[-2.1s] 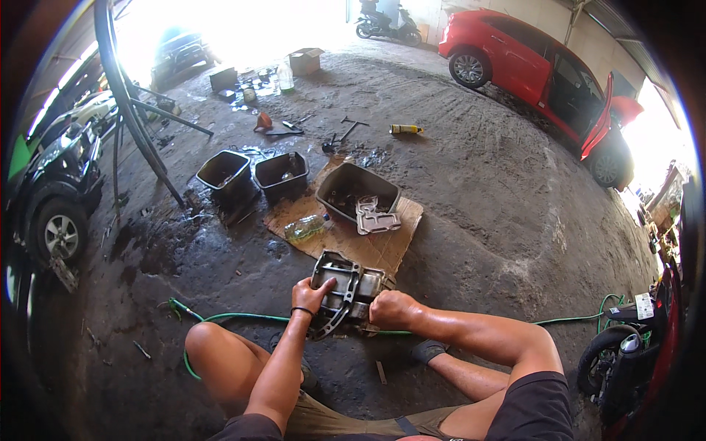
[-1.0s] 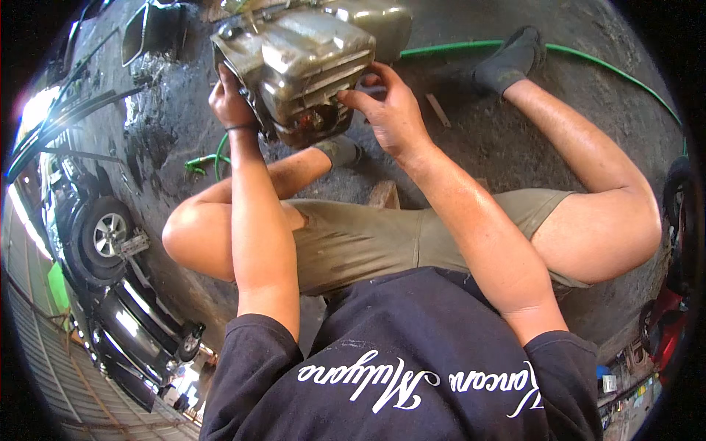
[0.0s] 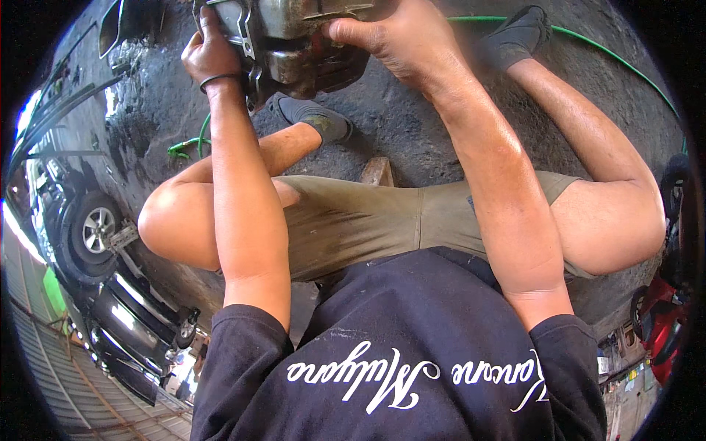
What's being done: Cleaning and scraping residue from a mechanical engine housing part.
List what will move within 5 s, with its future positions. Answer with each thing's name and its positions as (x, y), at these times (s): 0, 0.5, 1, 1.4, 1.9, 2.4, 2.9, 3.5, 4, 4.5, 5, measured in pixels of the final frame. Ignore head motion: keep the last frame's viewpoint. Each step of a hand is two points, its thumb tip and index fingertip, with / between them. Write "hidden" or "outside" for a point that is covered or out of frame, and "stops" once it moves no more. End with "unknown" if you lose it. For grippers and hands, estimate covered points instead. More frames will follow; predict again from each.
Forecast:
metal engine oil pan: (292, 36) (300, 40) (305, 40) (295, 23) (272, 29) (288, 23) (291, 28) (289, 30) (286, 38) (282, 39) (266, 37)
thin metal scraper blade: (438, 86) (438, 86) (438, 86) (438, 86) (430, 79) (434, 12) hidden hidden hidden (328, 10) (313, 18)
left hand: (207, 12)/(219, 23) (208, 8)/(230, 31) (215, 11)/(230, 24) (201, 23)/(221, 34) (193, 33)/(212, 46) (202, 21)/(223, 36) (207, 13)/(224, 33) (205, 14)/(224, 31) (201, 17)/(221, 29) (199, 20)/(218, 31) (197, 29)/(214, 39)
right hand: (335, 25)/(355, 3) (340, 23)/(371, 15) (354, 24)/(381, 27) (438, 45)/(444, 47) (437, 93)/(444, 87) (438, 27)/(440, 25) (352, 5)/outside (356, 12)/(344, 0) (358, 14)/(343, 2) (352, 31)/(341, 16) (326, 50)/(335, 44)

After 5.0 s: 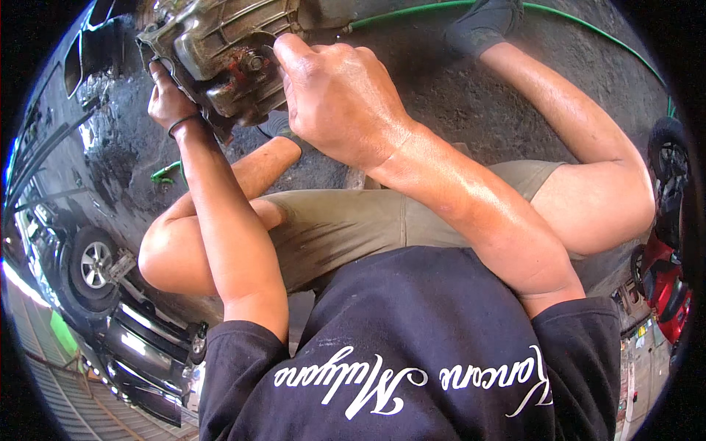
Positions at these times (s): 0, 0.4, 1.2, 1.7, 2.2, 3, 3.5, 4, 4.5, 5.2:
metal engine oil pan: (226, 57) (229, 56) (220, 54) (218, 48) (228, 48) (249, 45) (254, 49) (269, 43) (275, 44) (281, 40)
thin metal scraper blade: (268, 47) (281, 53) (278, 43) (277, 36) (310, 49) (256, 30) (245, 32) (271, 26) hidden hidden
left hand: (155, 63)/(174, 69) (157, 70)/(177, 72) (160, 77)/(168, 94) (158, 76)/(171, 88) (158, 74)/(183, 85) (163, 49)/(179, 68) (163, 50)/(177, 69) (152, 44)/(185, 55) (159, 36)/(180, 57) (162, 24)/(182, 47)
right hand: (288, 74)/(296, 66) (300, 87)/(304, 78) (288, 82)/(292, 70) (290, 52)/(299, 51) (312, 61)/(315, 65) (297, 13)/(317, 15) (288, 18)/(308, 19) (318, 23)/(339, 17) (346, 19)/(342, 15) (353, 10)/(350, 2)

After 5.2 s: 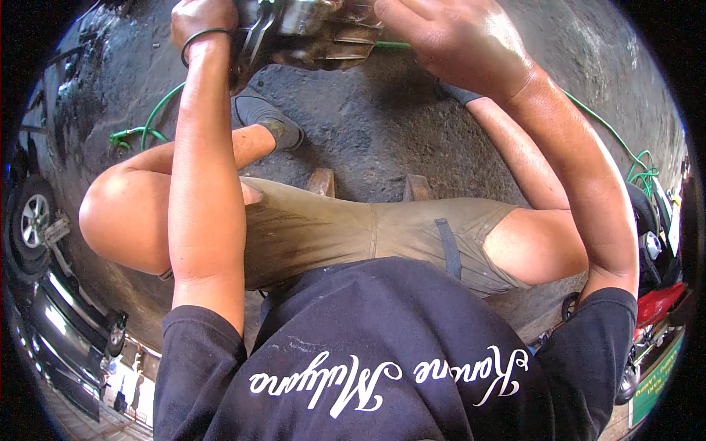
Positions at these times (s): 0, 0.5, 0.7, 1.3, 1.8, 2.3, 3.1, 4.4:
metal engine oil pan: (307, 31) (308, 26) (308, 26) (299, 24) (256, 8) (258, 7) (260, 11) (261, 14)
thin metal scraper blade: hidden hidden hidden hidden outside (343, 6) (352, 16) (363, 30)
left hand: outside outside outside outside/(207, 1) outside/(196, 16) outside/(201, 13) outside/(201, 17) outside/(200, 20)
right hand: (412, 30)/(415, 23) (412, 26)/(418, 19) (423, 29)/(422, 22) (425, 17)/(425, 3) (352, 14)/(353, 8) (354, 34)/(360, 37) (368, 44)/(362, 37) (366, 38)/(362, 50)

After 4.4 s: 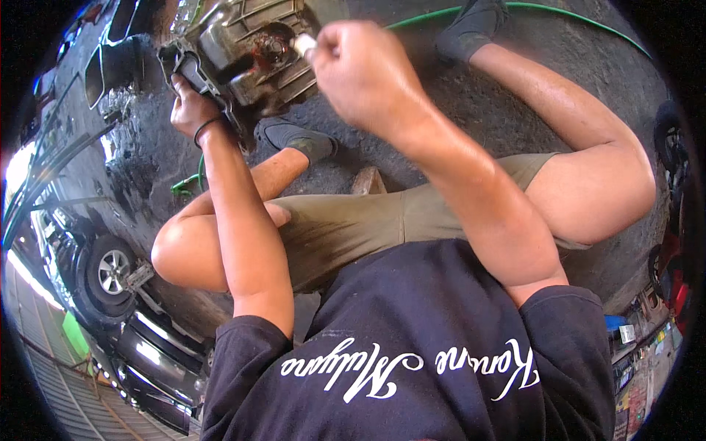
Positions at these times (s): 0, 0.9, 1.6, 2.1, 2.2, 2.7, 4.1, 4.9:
metal engine oil pan: (243, 61) (245, 55) (261, 57) (263, 61) (262, 60) (266, 59) (264, 58) (270, 55)
thin metal scraper blade: (303, 45) (293, 78) (297, 34) hidden hidden hidden (300, 18) (315, 9)
left hand: (176, 72)/(197, 85) (177, 72)/(196, 88) (184, 57)/(199, 73) (183, 58)/(198, 74) (182, 58)/(196, 73) (187, 53)/(201, 67) (183, 58)/(200, 74) (188, 52)/(202, 68)
right hand: (307, 51)/(317, 61) (306, 72)/(315, 79) (315, 49)/(312, 35) (331, 40)/(324, 35) (334, 35)/(324, 29) (335, 20)/(324, 13) (309, 33)/(310, 28) (335, 29)/(319, 23)

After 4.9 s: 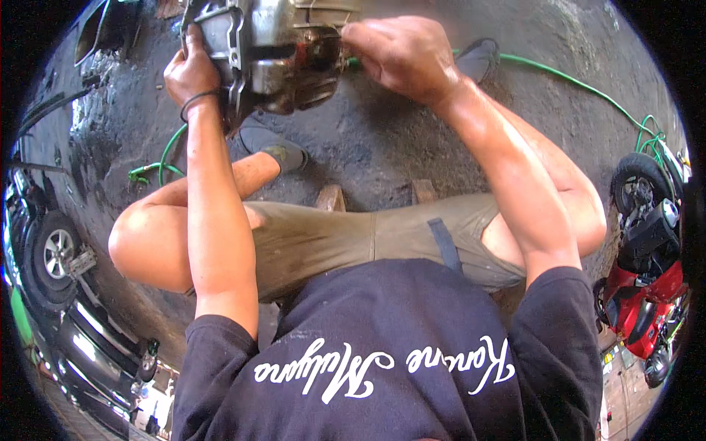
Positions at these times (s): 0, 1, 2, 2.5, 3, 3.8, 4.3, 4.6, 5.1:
metal engine oil pan: (270, 53) (258, 49) (259, 44) (254, 44) (249, 47) (280, 56) (290, 59) (286, 57) (296, 58)
thin metal scraper blade: (346, 22) (335, 23) (338, 29) (362, 45) (382, 99) hidden hidden hidden hidden
left hand: (195, 26)/(200, 47) (184, 25)/(197, 45) (186, 34)/(193, 55) (179, 41)/(188, 63) (168, 56)/(181, 80) (203, 39)/(211, 57) (206, 37)/(213, 54) (204, 37)/(212, 56) (218, 37)/(224, 58)
right hand: (357, 47)/(346, 37) (345, 41)/(351, 37) (331, 46)/(342, 51) (356, 57)/(357, 60) (394, 104)/(397, 102) (335, 67)/(359, 43) (344, 66)/(351, 55) (362, 62)/(362, 59) (367, 71)/(376, 75)

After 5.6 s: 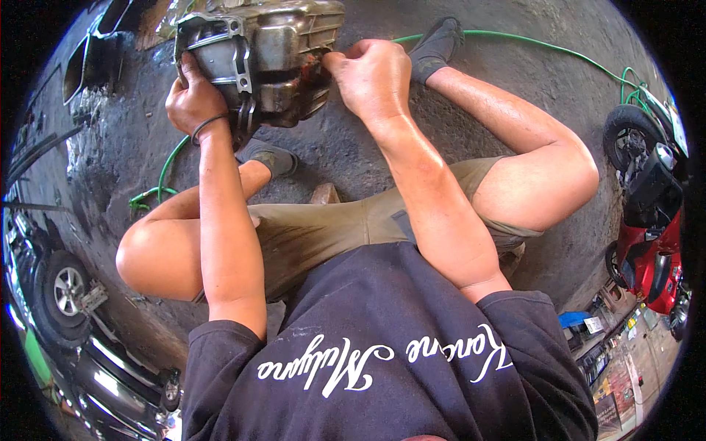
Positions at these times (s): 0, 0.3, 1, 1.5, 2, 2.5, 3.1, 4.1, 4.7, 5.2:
metal engine oil pan: (259, 66) (240, 64) (244, 63) (244, 66) (238, 66) (235, 62) (234, 62) (229, 59) (248, 57) (254, 54)
left hand: (188, 53)/(196, 71) (169, 60)/(183, 81) (173, 62)/(187, 78) (173, 65)/(186, 85) (171, 66)/(184, 81) (168, 65)/(183, 85) (168, 64)/(180, 87) (167, 64)/(178, 87) (179, 53)/(189, 73) (182, 50)/(190, 69)
right hand: (332, 56)/(345, 60) (354, 107)/(354, 102) (283, 55)/(308, 32) (287, 56)/(309, 43) (304, 61)/(318, 44) (304, 66)/(294, 46) (284, 72)/(284, 54) (279, 76)/(282, 45) (328, 99)/(307, 67) (338, 82)/(313, 50)

